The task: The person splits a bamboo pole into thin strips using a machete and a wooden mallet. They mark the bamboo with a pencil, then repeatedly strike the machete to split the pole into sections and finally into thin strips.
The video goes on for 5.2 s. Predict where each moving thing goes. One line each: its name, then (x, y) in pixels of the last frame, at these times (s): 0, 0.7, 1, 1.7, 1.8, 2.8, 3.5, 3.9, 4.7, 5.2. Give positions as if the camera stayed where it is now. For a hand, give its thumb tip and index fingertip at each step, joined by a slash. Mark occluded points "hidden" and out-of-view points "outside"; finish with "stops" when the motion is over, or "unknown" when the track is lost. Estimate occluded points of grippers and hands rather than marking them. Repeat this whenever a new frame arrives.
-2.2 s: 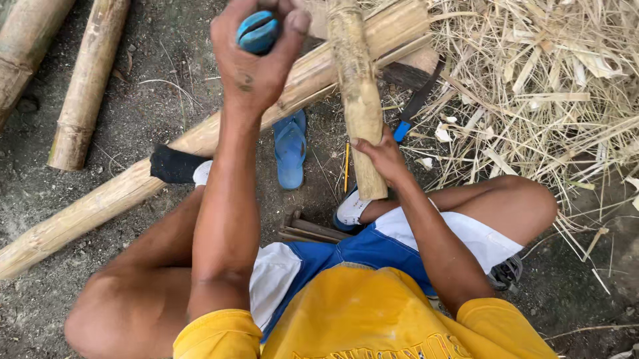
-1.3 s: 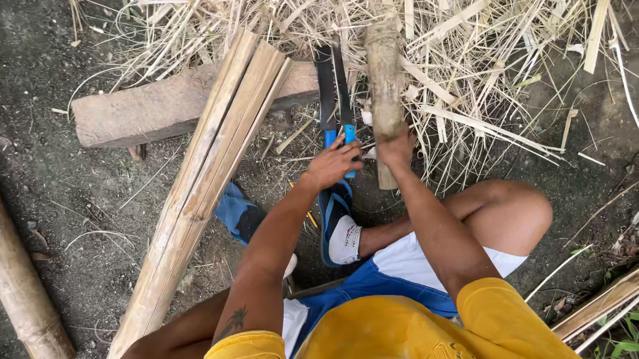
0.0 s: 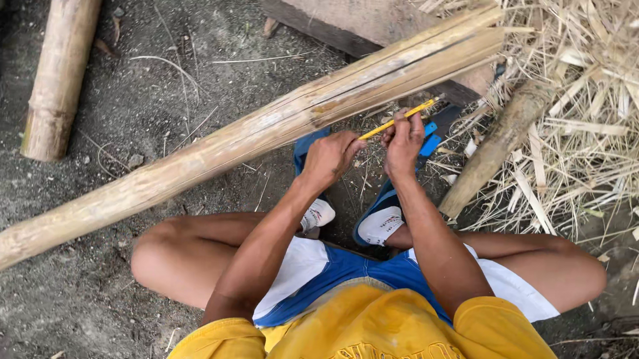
long bamboo pole: (255, 135) (232, 139) (243, 141) (241, 141) (241, 141) (239, 138) (247, 145) (243, 130) stops
yellow pencil: (399, 119) (282, 124) (291, 110) (297, 101) (293, 101) (303, 110) (308, 95) (302, 101) (304, 98) (309, 101)
left hand: (366, 145)/(353, 144) (272, 139)/(259, 79) (296, 136)/(271, 77) (297, 135)/(274, 82) (297, 134)/(274, 81) (290, 123)/(274, 80) (286, 123)/(279, 89) (297, 125)/(273, 70) (292, 123)/(269, 70) (287, 116)/(270, 68)
right hand: (395, 113)/(392, 116) (303, 112)/(303, 104) (310, 102)/(308, 95) (306, 104)/(309, 101) (305, 102)/(307, 99) (311, 101)/(311, 97) (311, 87)/(316, 81) (313, 92)/(314, 84) (312, 94)/(314, 90) (316, 95)/(316, 92)

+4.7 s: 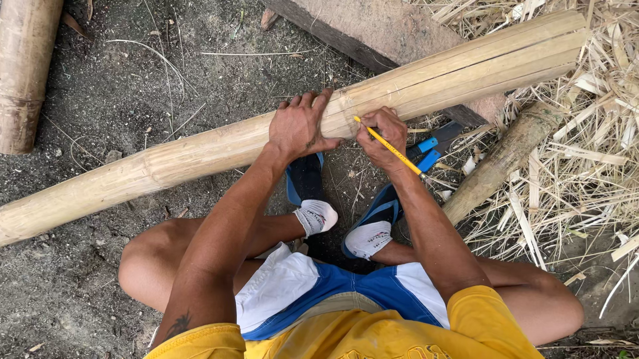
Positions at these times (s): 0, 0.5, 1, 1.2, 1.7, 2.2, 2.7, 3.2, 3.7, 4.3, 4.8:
long bamboo pole: (275, 135) (274, 133) (273, 135) (272, 132) (274, 132) (272, 150) (272, 134) (274, 134) (275, 130) (274, 145) (277, 135)
yellow pencil: (390, 148) (393, 151) (400, 146) (396, 151) (394, 152) (413, 131) (398, 142) (402, 141) (397, 144) (405, 152) (398, 148)
left hand: (336, 147)/(326, 89) (333, 140)/(326, 86) (332, 140)/(323, 90) (334, 135)/(325, 91) (334, 134)/(327, 94) (343, 133)/(332, 99) (340, 146)/(334, 84) (338, 143)/(331, 82) (337, 135)/(333, 76) (342, 142)/(338, 91) (340, 151)/(334, 89)
right hand: (363, 125)/(369, 123) (367, 127)/(370, 125) (369, 127)/(374, 123) (368, 127)/(373, 123) (366, 127)/(370, 126) (373, 106)/(381, 105) (367, 117)/(374, 117) (367, 119)/(375, 119) (368, 119)/(374, 118) (370, 121)/(378, 115) (369, 123)/(375, 122)

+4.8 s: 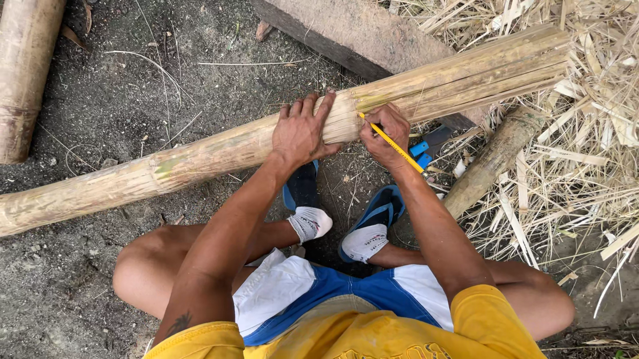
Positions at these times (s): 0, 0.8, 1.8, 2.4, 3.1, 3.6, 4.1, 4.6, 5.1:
long bamboo pole: (275, 137) (270, 132) (267, 123) (267, 121) (267, 115) (264, 103) (266, 103) (270, 105) (265, 107)
yellow pencil: (393, 146) (396, 144) (394, 130) (401, 129) (392, 128) (378, 115) (386, 110) (407, 111) (393, 115)
left hand: (337, 150)/(329, 90) (336, 141)/(328, 82) (333, 133)/(326, 70) (332, 132)/(324, 68) (328, 120)/(322, 61) (324, 117)/(313, 52) (329, 116)/(317, 51) (328, 116)/(316, 51) (323, 115)/(314, 51)
right hand: (364, 122)/(370, 121) (366, 122)/(372, 121) (362, 107)/(369, 106) (363, 105)/(371, 106) (361, 104)/(369, 104) (352, 95)/(357, 92) (353, 91)/(361, 91) (369, 86)/(376, 87) (358, 91)/(367, 92)

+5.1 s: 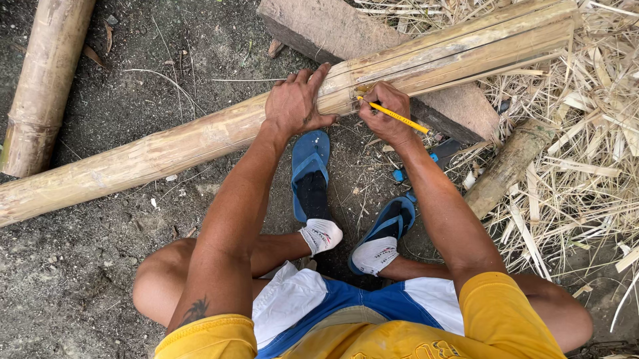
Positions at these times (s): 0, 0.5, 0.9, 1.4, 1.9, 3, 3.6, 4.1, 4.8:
long bamboo pole: (275, 115) (276, 132) (313, 104) (357, 93) (345, 81) stops
wooden log mallet: (507, 170) (507, 170) (507, 170) (507, 170) (507, 170) (498, 178) (500, 184) (520, 193) (558, 159)
pointed machete with light blue and black handle: (447, 149) (447, 149) (447, 149) (447, 149) (446, 133) (439, 138) (425, 134) (456, 148) (619, 168)
yellow pencil: (396, 117) (403, 114) (466, 145) (418, 173) (403, 174) stops
left hand: (332, 124)/(323, 63) (323, 145)/(317, 82) (384, 116)/(383, 47) (373, 114)/(401, 84) (388, 169)/(400, 156) (372, 177)/(373, 151) (362, 164)/(361, 152) (407, 175)/(400, 162) (501, 172)/(527, 151)
right hand: (365, 99)/(374, 100) (356, 112)/(367, 121) (404, 129)/(399, 141) (371, 167)/(371, 180) (395, 165)/(392, 146) (429, 185)/(455, 188) (439, 184)/(443, 192) (453, 183)/(451, 178) (477, 159)/(493, 154)

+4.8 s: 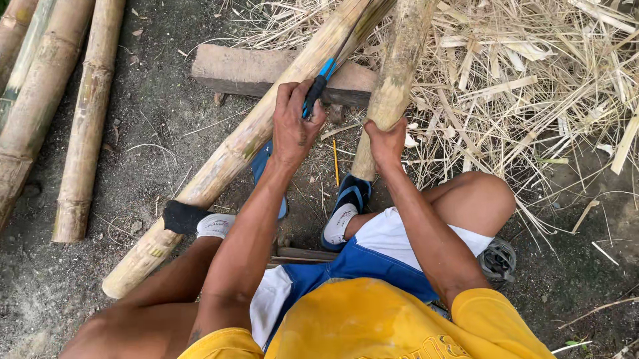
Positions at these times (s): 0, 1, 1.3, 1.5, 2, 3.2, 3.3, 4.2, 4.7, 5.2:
wooden log mallet: (392, 85) (424, 41) (264, 112) (295, 98) (262, 122) (359, 52) (274, 106) (397, 18) (269, 97) (197, 175)
pointed machete with light blue and black handle: (336, 55) (220, 91) (251, 117) (163, 109) (221, 119) (113, 148) (124, 146) (119, 122) hidden hidden
left hand: (317, 104)/(310, 79) (249, 83)/(255, 87) (262, 102)/(264, 110) (194, 95)/(203, 106) (245, 98)/(250, 107) (64, 140)/(89, 145) (90, 136)/(112, 142) (56, 110)/(86, 111) unknown
right hand: (366, 120)/(386, 113) (406, 66)/(434, 41) (295, 160)/(300, 132) (314, 137)/(328, 111) (282, 159)/(293, 126) (343, 92)/(364, 70) (285, 159)/(299, 124) (380, 9)/outside (285, 130)/(295, 108) (223, 204)/(235, 171)

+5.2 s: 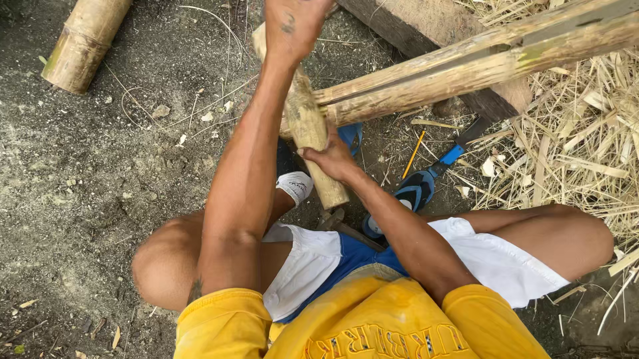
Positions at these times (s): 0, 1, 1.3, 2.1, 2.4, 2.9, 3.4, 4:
long bamboo pole: (489, 60) (489, 60) (489, 60) (489, 60) (489, 60) (489, 60) (538, 92) (495, 94)
wooden log mallet: (303, 115) (272, 136) (268, 142) (554, 188) (538, 197) stops
pointed machete with light blue and black handle: hidden (158, 106) (195, 113) outside (587, 201) (506, 180) stops
long machete with blue handle: (467, 138) (467, 138) (467, 138) (467, 138) (467, 138) (465, 144) (441, 145) (444, 86)
left hand: outside (51, 60)/(80, 65) (149, 39)/(155, 57) (575, 244)/(600, 255) (509, 221)/(525, 237) (458, 185)/(473, 182) (417, 145)/(437, 120) (350, 138)/(354, 80)
right hand: (308, 158)/(328, 125) (276, 169)/(289, 150) (281, 176)/(289, 149) (516, 203)/(541, 198) (515, 207)/(544, 217) (460, 174)/(473, 176) (435, 152)/(433, 158) (407, 128)/(415, 126)

